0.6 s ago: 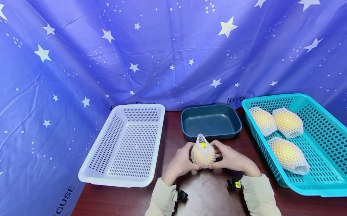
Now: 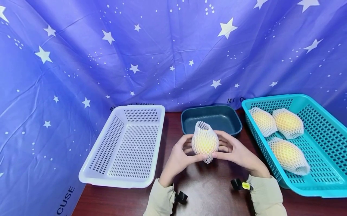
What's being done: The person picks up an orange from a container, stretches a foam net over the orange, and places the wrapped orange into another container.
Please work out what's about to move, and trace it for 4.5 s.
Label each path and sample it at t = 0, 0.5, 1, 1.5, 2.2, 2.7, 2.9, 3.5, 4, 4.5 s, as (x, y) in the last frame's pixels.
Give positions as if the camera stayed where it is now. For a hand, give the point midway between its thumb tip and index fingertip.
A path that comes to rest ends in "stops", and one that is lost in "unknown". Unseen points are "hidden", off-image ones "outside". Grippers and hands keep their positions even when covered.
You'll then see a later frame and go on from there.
yellow-orange fruit in white foam net: (205, 143) (206, 141) (207, 141) (208, 141) (213, 139) (228, 140) (238, 142) (265, 142) (289, 141) (291, 142)
left hand: (206, 146) (206, 144) (207, 144) (208, 143) (212, 141) (227, 144) (236, 146) (260, 146) (270, 157) (282, 164)
right hand: (216, 143) (216, 141) (213, 138) (212, 137) (218, 134) (233, 135) (242, 137) (270, 137) (296, 136) (299, 135)

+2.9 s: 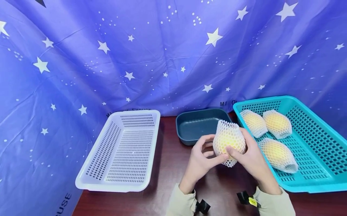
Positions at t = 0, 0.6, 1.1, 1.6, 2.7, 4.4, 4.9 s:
yellow-orange fruit in white foam net: (229, 142) (254, 141) (275, 140) (278, 141) (317, 136) hidden hidden
left hand: (227, 146) (249, 146) (260, 156) (271, 163) stops
right hand: (232, 137) (258, 137) (281, 134) (284, 134) (322, 132) unknown

